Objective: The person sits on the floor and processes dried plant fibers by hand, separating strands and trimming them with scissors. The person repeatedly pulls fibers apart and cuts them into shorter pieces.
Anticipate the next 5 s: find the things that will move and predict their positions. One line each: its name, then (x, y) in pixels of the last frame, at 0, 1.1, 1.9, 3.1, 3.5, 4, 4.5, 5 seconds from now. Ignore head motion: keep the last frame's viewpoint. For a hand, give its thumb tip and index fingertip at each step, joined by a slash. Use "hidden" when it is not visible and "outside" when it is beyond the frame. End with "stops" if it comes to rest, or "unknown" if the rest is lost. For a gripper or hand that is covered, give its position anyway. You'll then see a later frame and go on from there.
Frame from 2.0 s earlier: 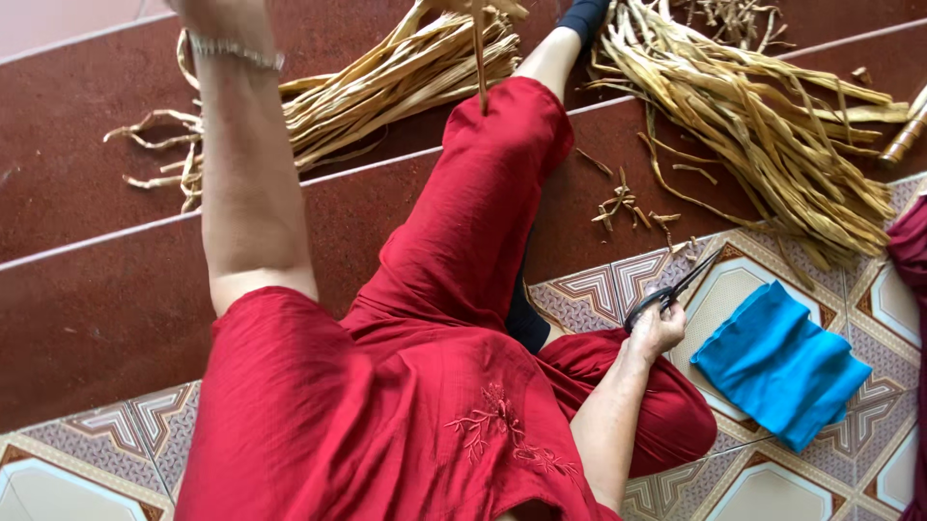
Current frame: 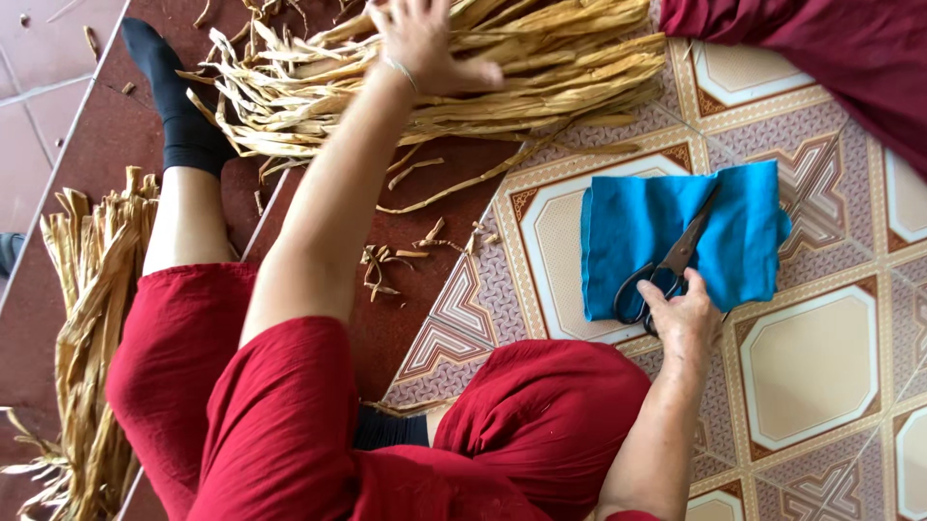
black scissors: (672, 263) (700, 272) stops
small bunch of dried fiber strands: hidden (400, 60) (454, 310) (533, 391) (500, 420) (540, 423) (557, 457) (476, 339)
right hand: (643, 286)/(691, 269) (637, 246)/(654, 232) (634, 348)/(601, 327) (694, 260)/(692, 266) (701, 267)/(699, 270) (824, 271)/(814, 263) (840, 270)/(822, 259) (724, 249)/(696, 242)

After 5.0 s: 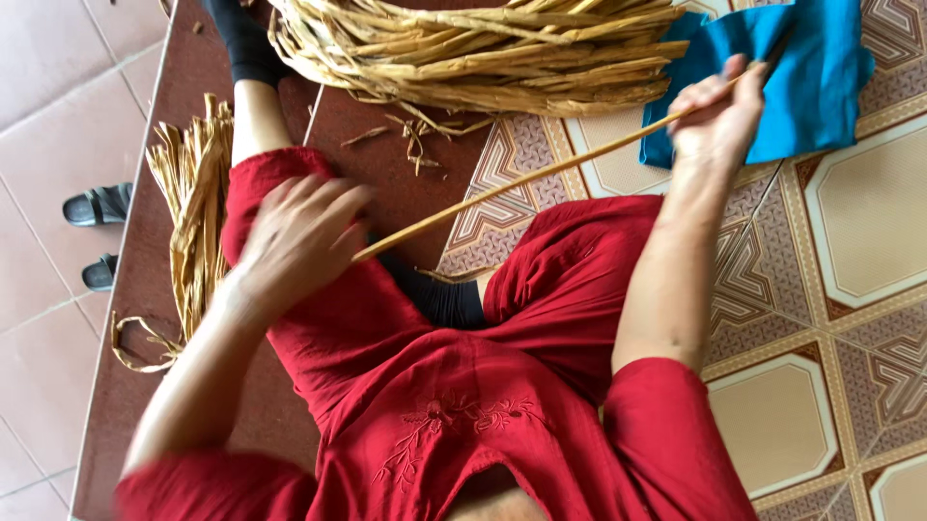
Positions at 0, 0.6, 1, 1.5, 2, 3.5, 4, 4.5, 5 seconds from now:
small bunch of dried fiber strands: (507, 188) (452, 226) (491, 200) (506, 191) (371, 233) (481, 182) (494, 185) (483, 226) (513, 214)
left hand: (360, 224)/(361, 195) (495, 26)/(498, 25) (540, 101)/(541, 96) (551, 71)/(555, 64) (588, 99)/(580, 104) (460, 304)/(447, 305) (375, 273)/(375, 268) (448, 228)/(449, 203) (548, 147)/(554, 98)
right hand: (772, 62)/(737, 63) (650, 57)/(628, 66) (638, 41)/(619, 35) (608, 52)/(599, 47) (649, 45)/(624, 54) (732, 84)/(730, 83) (735, 92)/(727, 96) (628, 86)/(635, 102) (669, 71)/(676, 78)

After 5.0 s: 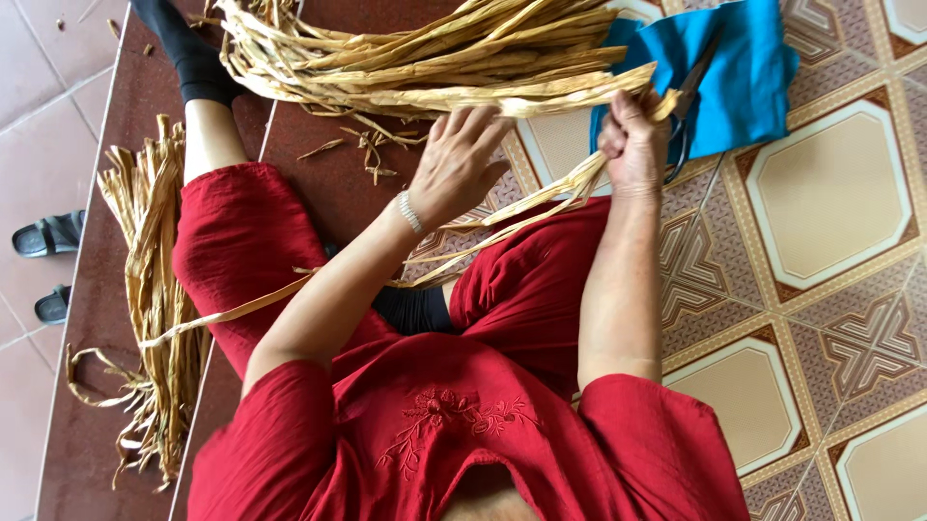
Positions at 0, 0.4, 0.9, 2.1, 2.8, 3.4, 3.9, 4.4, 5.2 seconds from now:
small bunch of dried fiber strands: (478, 232) (487, 223) (492, 216) (505, 180) (493, 195) (483, 206) (490, 226) (493, 218) (459, 196)
left hand: (505, 167)/(507, 121) (533, 122)/(526, 115) (568, 129)/(559, 131) (532, 223)/(514, 225) (384, 359)/(369, 364) (294, 338)/(285, 336) (501, 146)/(509, 125) (535, 92)/(533, 98) (587, 126)/(573, 127)
right hand: (619, 90)/(627, 96) (615, 80)/(620, 84) (613, 73)/(604, 71) (710, 73)/(705, 78) (714, 62)/(711, 64) (705, 71)/(699, 77) (678, 60)/(654, 72) (632, 54)/(618, 62) (661, 51)/(649, 62)

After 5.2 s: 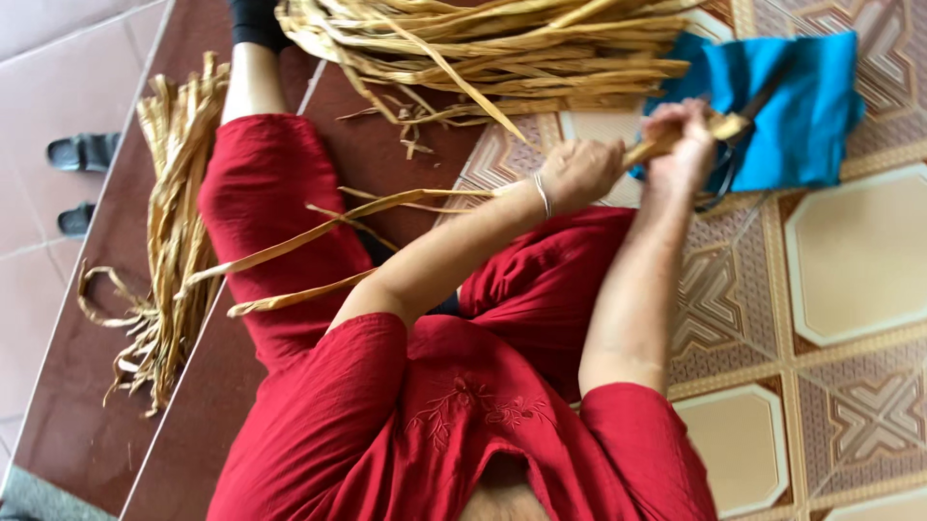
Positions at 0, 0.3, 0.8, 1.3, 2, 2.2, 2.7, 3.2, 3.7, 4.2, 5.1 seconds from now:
small bunch of dried fiber strands: (478, 200) (531, 187) (524, 203) (505, 216) (493, 239) (503, 235) (524, 217) (530, 220) (489, 205) (484, 211) (518, 219)
left hand: (620, 158)/(605, 156) (541, 221)/(526, 218) (413, 313)/(402, 314) (361, 276)/(368, 242) (521, 120)/(518, 122) (530, 139)/(529, 146) (584, 147)/(581, 141) (613, 129)/(608, 142) (615, 172)/(605, 175) (555, 222)/(549, 233) (425, 332)/(415, 332)
right hand: (706, 98)/(692, 106) (732, 109)/(720, 115) (731, 98)/(718, 109) (719, 99)/(705, 108) (665, 122)/(652, 130) (664, 120)/(642, 125) (645, 112)/(640, 101) (643, 105)/(627, 106) (683, 119)/(668, 117) (700, 122)/(685, 120) (717, 127)/(708, 128)

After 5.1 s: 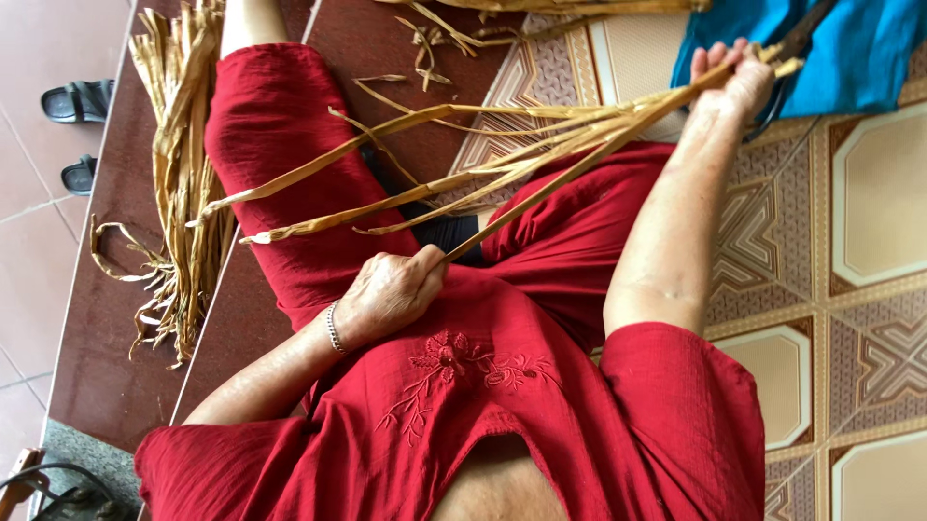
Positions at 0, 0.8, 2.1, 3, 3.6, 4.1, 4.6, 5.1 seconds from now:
small bunch of dried fiber strands: (536, 152) (529, 156) (547, 141) (556, 129) (537, 115) (552, 126) (519, 150) (556, 156)
left hand: (441, 268)/(431, 269) (495, 103)/(486, 90) (559, 105)/(565, 97) (644, 28)/(641, 29) (597, 126)/(584, 127) (492, 217)/(479, 218) (378, 182)/(389, 156) (564, 127)/(569, 112)
right hand: (758, 41)/(748, 43) (787, 22)/(763, 23) outside outside (761, 8)/(743, 10) (790, 26)/(777, 28) (724, 19)/(718, 33) (690, 24)/(690, 33)

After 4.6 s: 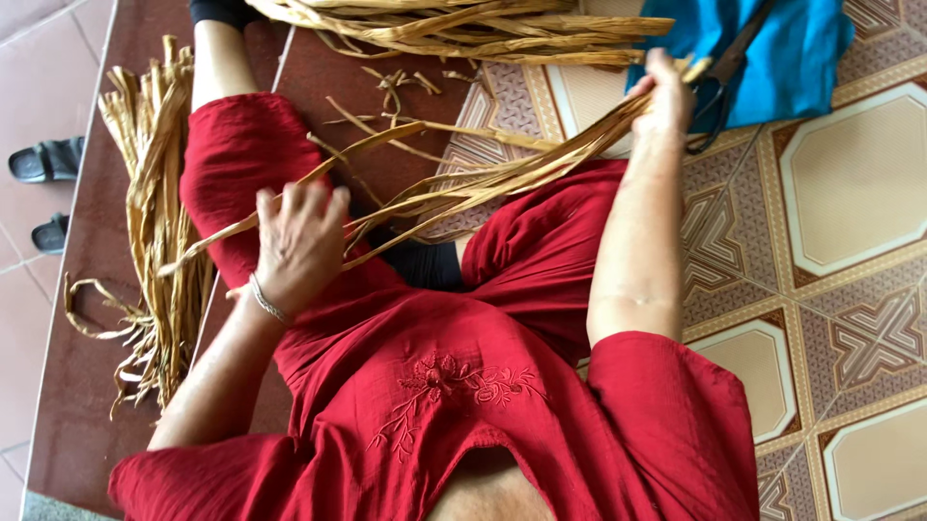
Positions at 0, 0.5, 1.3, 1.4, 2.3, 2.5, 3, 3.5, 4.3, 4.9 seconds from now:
small bunch of dried fiber strands: (485, 181) (520, 185) (530, 154) (530, 156) (492, 149) (495, 152) (543, 147) (532, 146) (526, 140) (610, 64)
left hand: (342, 229)/(350, 204) (516, 163)/(519, 149) (607, 46)/(604, 66) (611, 49)/(606, 66) (600, 122)/(587, 127) (581, 145)/(565, 152) (516, 211)/(500, 214) (424, 301)/(405, 305) (308, 270)/(304, 275) (555, 141)/(596, 125)
right hand: (659, 51)/(655, 63) (628, 57)/(629, 66) (647, 13)/(640, 9) (649, 14)/(640, 12) (721, 20)/(709, 30) (731, 29)/(720, 34) (753, 29)/(735, 45) unknown

